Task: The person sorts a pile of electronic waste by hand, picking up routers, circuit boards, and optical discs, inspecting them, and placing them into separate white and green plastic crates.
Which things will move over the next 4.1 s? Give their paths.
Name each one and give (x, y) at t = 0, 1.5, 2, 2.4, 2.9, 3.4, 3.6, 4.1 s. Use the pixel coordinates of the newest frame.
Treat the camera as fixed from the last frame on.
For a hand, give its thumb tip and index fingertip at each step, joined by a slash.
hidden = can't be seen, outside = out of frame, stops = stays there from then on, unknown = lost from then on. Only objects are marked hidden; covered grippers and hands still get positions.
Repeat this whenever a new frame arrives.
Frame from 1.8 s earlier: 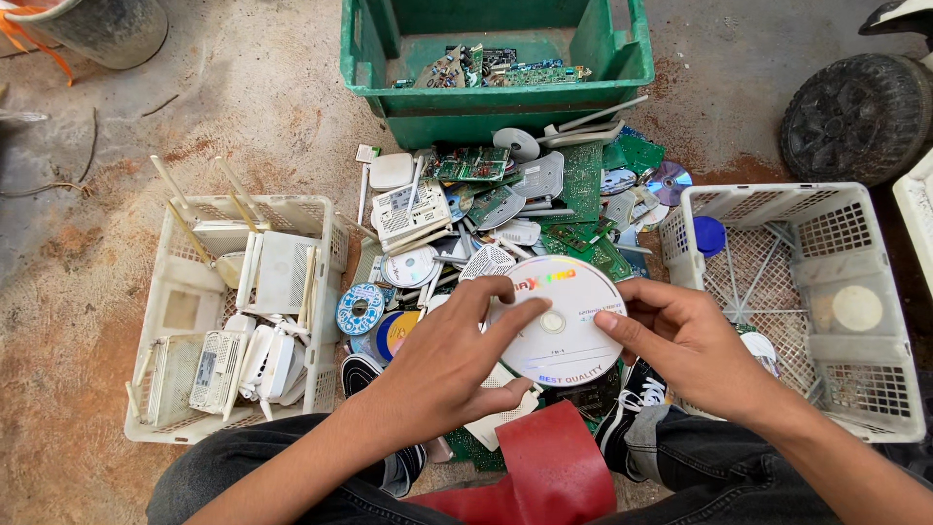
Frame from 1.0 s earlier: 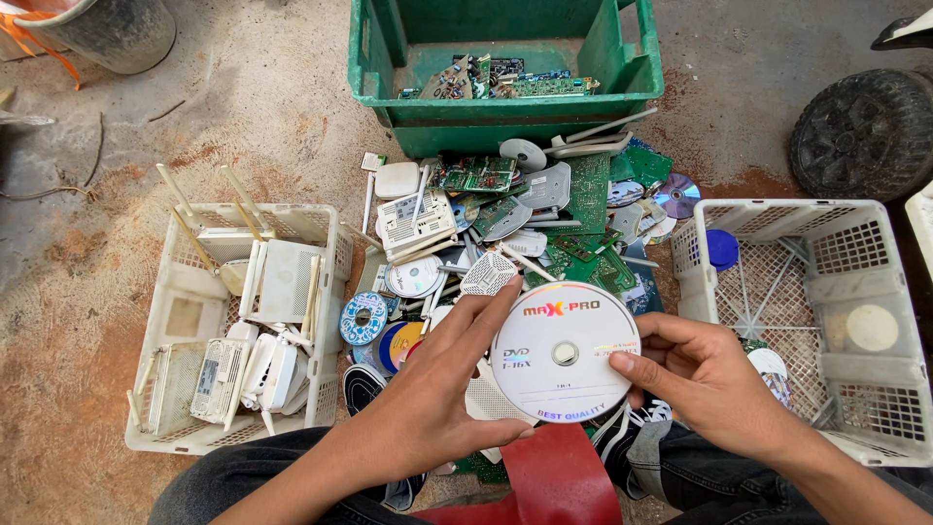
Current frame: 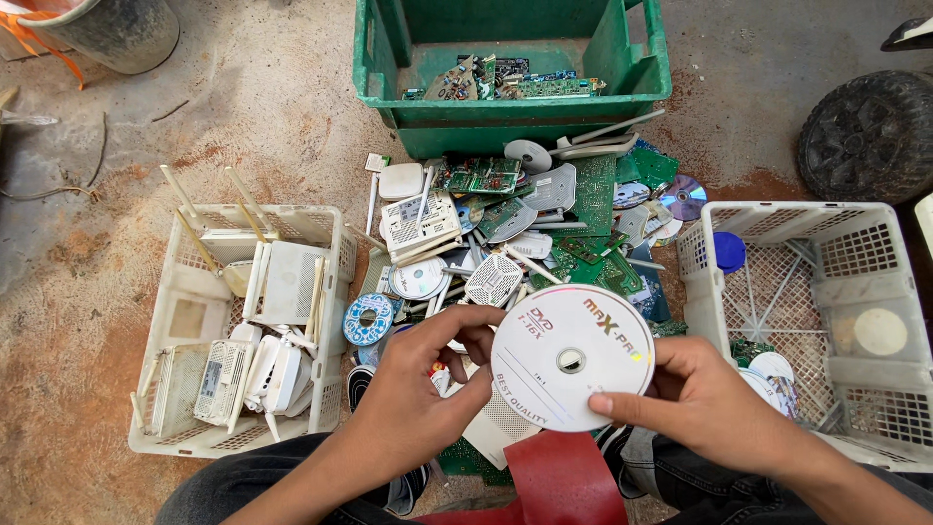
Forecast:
white Max-Pro DVD: (571, 359) (619, 318) (772, 331) (714, 321) (738, 302) stops
left hand: (489, 370)/(512, 326) (563, 320)/(564, 299) (724, 363)/(721, 347) (673, 380)/(681, 380) (657, 367)/(665, 370) (588, 357)/(592, 355) (490, 360)/(492, 352) (465, 314)/(457, 309)
right hand: (595, 410)/(582, 385) (682, 307)/(644, 297) (821, 338)/(818, 324) (740, 338)/(735, 334) (783, 325)/(769, 325) (741, 354)/(721, 344) (657, 364)/(644, 344) (602, 364)/(591, 348)

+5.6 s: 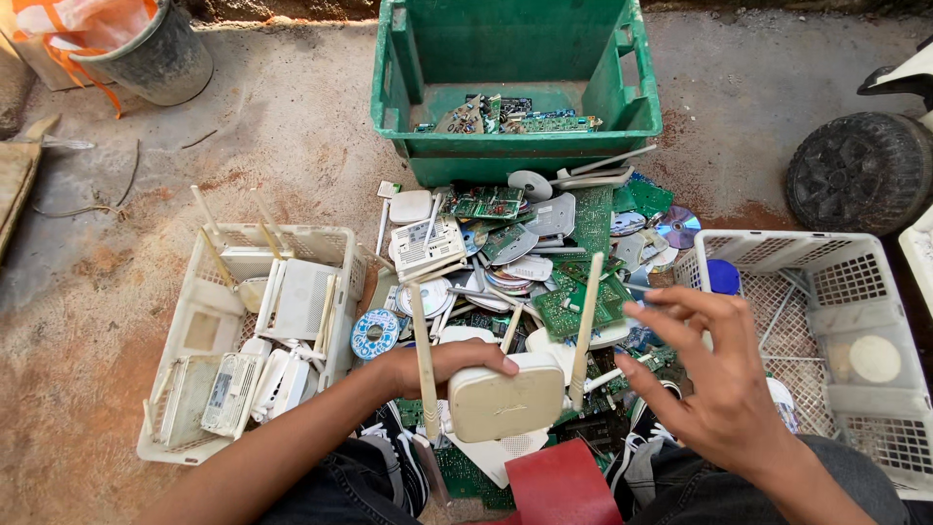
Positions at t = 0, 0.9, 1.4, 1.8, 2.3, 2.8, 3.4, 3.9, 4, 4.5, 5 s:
cream router with two antennas: (506, 401) (551, 320) (547, 317) (554, 325) (553, 330) (536, 310) (519, 328) (537, 303) (537, 303) (540, 304) (554, 313)
left hand: (512, 366)/(517, 386) (481, 324)/(496, 325) (463, 325)/(483, 302) (487, 346)/(506, 313) (475, 330)/(498, 313) (459, 318)/(480, 280) (453, 315)/(467, 301) (447, 323)/(472, 309) (444, 326)/(470, 317) (464, 323)/(464, 286) (482, 329)/(469, 290)
right hand: (623, 363)/(633, 305) (640, 326)/(631, 291) (641, 353)/(633, 294) (630, 339)/(613, 297) (642, 355)/(633, 307) (627, 314)/(616, 276) (597, 374)/(599, 328) (622, 310)/(599, 294) (623, 308)/(598, 296) (615, 312)/(599, 275) (618, 296)/(599, 260)

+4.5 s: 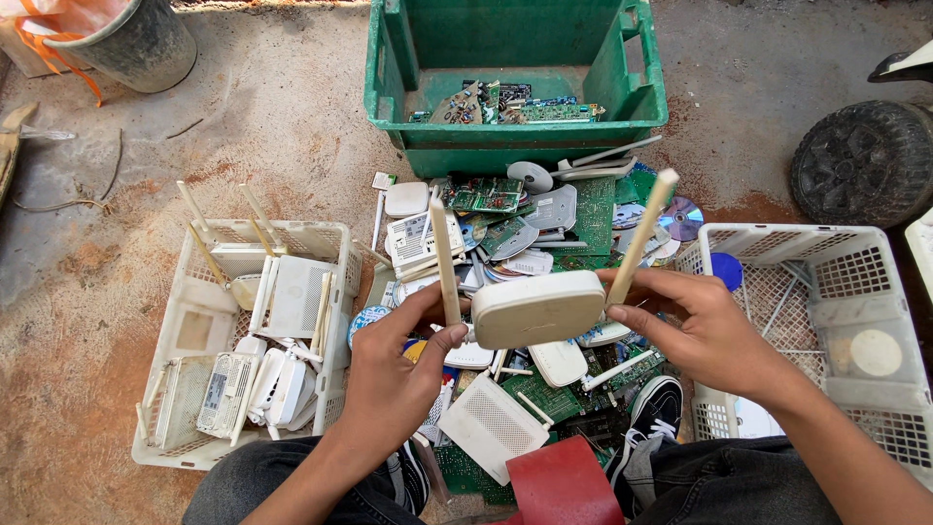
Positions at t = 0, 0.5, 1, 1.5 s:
left hand: (458, 330)/(458, 291) (478, 337)/(463, 295) (454, 307)/(462, 280) (474, 324)/(469, 283)
right hand: (615, 316)/(598, 277) (618, 298)/(599, 259) (628, 297)/(612, 259) (621, 290)/(610, 259)

